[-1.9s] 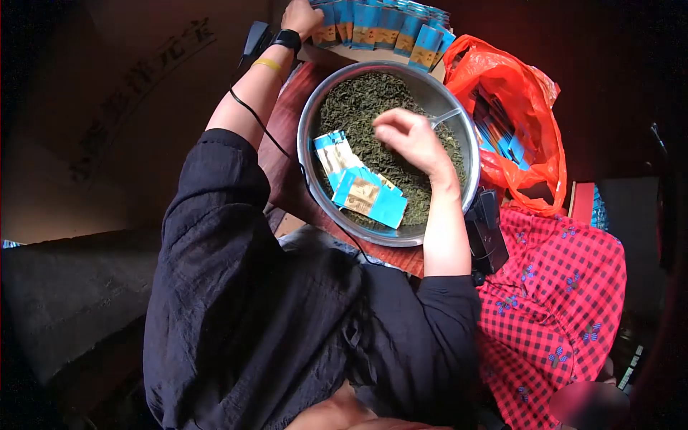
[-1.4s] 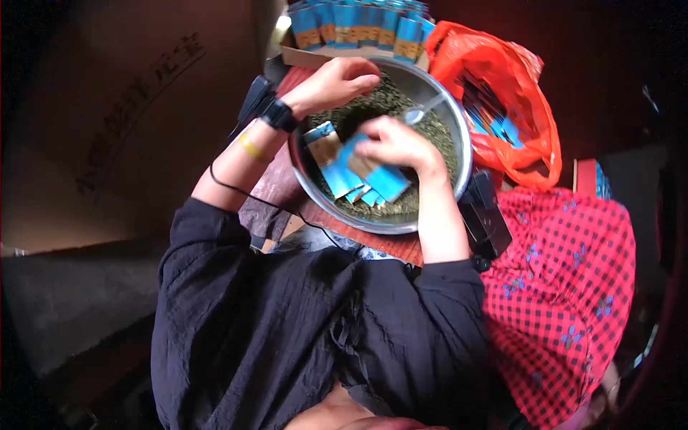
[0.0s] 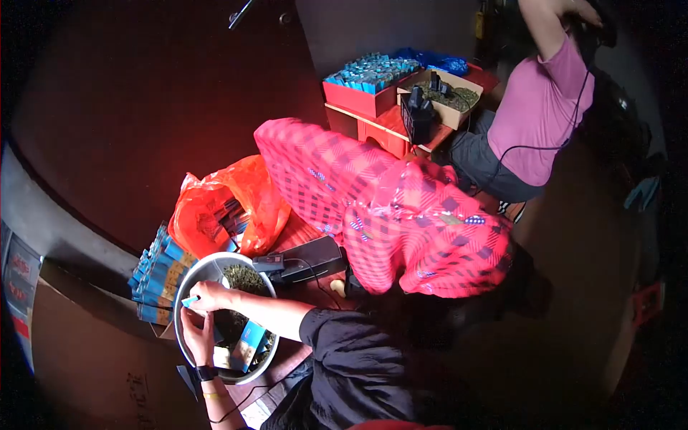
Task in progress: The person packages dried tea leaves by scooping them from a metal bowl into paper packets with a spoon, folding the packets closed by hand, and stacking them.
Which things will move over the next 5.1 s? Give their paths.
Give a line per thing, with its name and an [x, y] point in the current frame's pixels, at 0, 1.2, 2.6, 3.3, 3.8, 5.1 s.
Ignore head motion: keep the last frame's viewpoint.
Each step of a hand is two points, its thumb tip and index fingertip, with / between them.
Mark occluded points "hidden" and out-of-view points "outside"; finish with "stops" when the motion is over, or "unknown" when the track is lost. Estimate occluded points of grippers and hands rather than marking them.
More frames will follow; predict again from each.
clear plastic spoon: hidden hidden [211, 290] [206, 284] [196, 288] [193, 288]
right hand: [192, 304]/[197, 303] [190, 302]/[196, 299] [205, 277]/[212, 271] [198, 262]/[204, 271] [191, 273]/[198, 280] [191, 272]/[197, 279]

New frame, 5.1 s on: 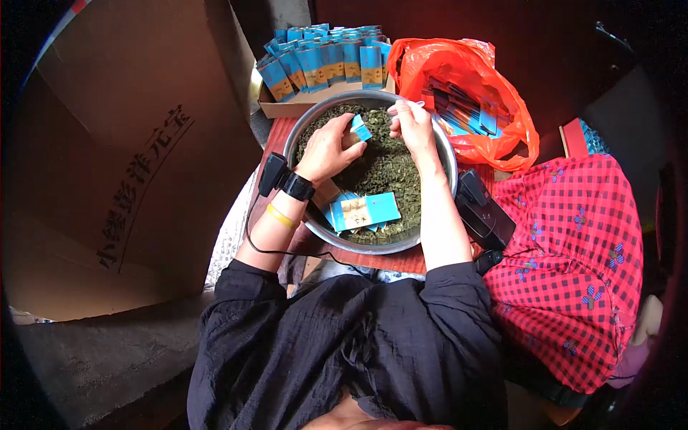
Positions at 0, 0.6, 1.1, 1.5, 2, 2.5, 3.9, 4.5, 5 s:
blue and gold paper packet: [354, 132] [353, 138] [353, 137] [353, 137] [352, 136] [353, 136] [319, 145] [346, 148] [346, 149]
clear plastic spoon: [392, 116] [389, 119] [381, 121] [387, 120] [384, 119] [387, 119] hidden [392, 149] [392, 149]
left hand: [363, 146]/[352, 114] [362, 150]/[355, 119] [367, 149]/[355, 119] [368, 149]/[355, 118] [367, 150]/[355, 118] [367, 150]/[355, 119] [367, 154]/[366, 140] stops
right hand: [401, 100]/[391, 109] [392, 103]/[388, 114] [387, 106]/[384, 115] [393, 104]/[386, 116] [394, 103]/[385, 114] [392, 104]/[385, 115] [304, 153]/[307, 126] [262, 185]/[279, 178] [268, 201]/[281, 184]

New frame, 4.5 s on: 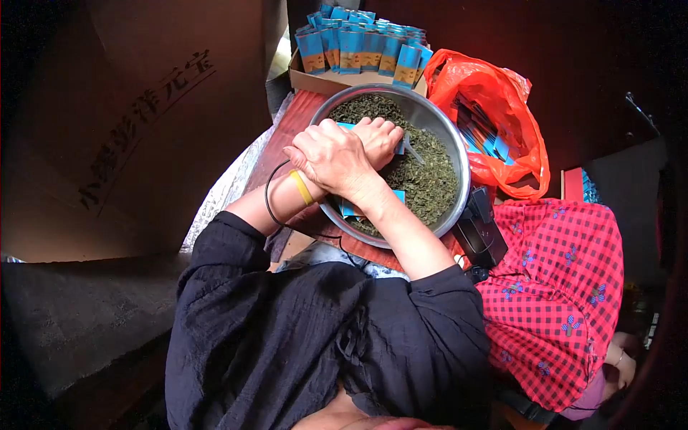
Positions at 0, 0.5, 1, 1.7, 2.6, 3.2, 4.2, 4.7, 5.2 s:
blue and gold paper packet: [371, 137] [370, 137] [369, 137] [369, 138] [392, 143] [392, 142] [387, 132] [389, 126] [393, 122]
left hand: [390, 148]/[394, 139] [387, 150]/[395, 135] [388, 149]/[394, 135] [389, 152]/[398, 133] [390, 154]/[394, 129] [390, 154]/[394, 129] [393, 143]/[398, 115] [393, 142]/[393, 100] [389, 140]/[389, 99]
right hand: [287, 151]/[305, 149] [289, 169]/[307, 155] [296, 173]/[298, 156] [291, 172]/[298, 160] [312, 179]/[329, 140] [315, 161]/[331, 138] [408, 154]/[412, 142] [405, 120]/[409, 128] [408, 119]/[403, 125]

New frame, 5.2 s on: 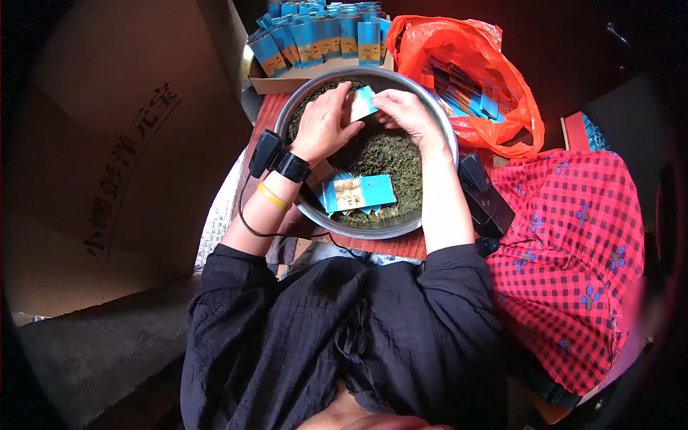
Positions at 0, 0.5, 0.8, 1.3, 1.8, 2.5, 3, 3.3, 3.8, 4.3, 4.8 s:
blue and gold paper packet: [358, 105] [352, 82] [327, 101] [336, 98] [345, 101] [348, 105] [347, 103] [346, 103] [342, 98] [344, 100] [345, 104]
clear plastic spoon: hidden hidden hidden [365, 85] [383, 85] [363, 97] [359, 94] [375, 94] [379, 99] [389, 94] [362, 94]
left hand: [359, 125]/[348, 82] [358, 99]/[325, 61] [358, 105]/[337, 68] [346, 107]/[334, 75] [361, 116]/[338, 78] [363, 121]/[344, 83] [363, 120]/[345, 85] [363, 117]/[343, 88] [360, 112]/[336, 83] [360, 115]/[337, 86] [360, 118]/[340, 88]
right hand: [372, 99]/[370, 106] [387, 86]/[385, 89] [358, 110]/[356, 118] [377, 82]/[368, 89] [422, 71]/[394, 83] [369, 88]/[368, 96] [367, 88]/[370, 93] [389, 79]/[389, 86] [383, 94]/[389, 101] [405, 76]/[395, 86] [369, 86]/[374, 89]

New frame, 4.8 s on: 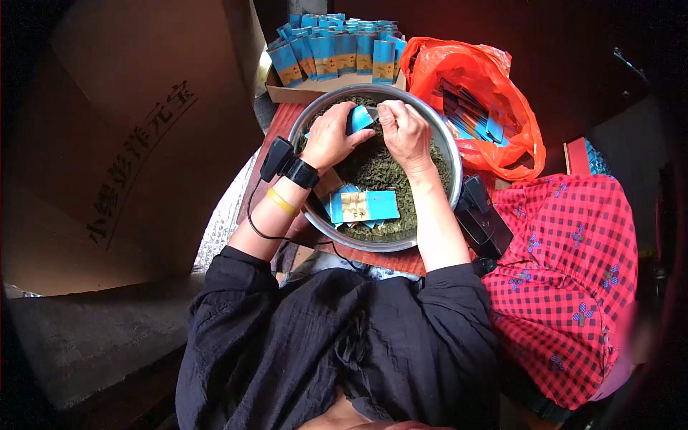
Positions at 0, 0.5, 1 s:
clear plastic spoon: [375, 112] [385, 123] [389, 112]
right hand: [383, 105]/[386, 107] [389, 117]/[391, 126] [408, 98]/[398, 105]

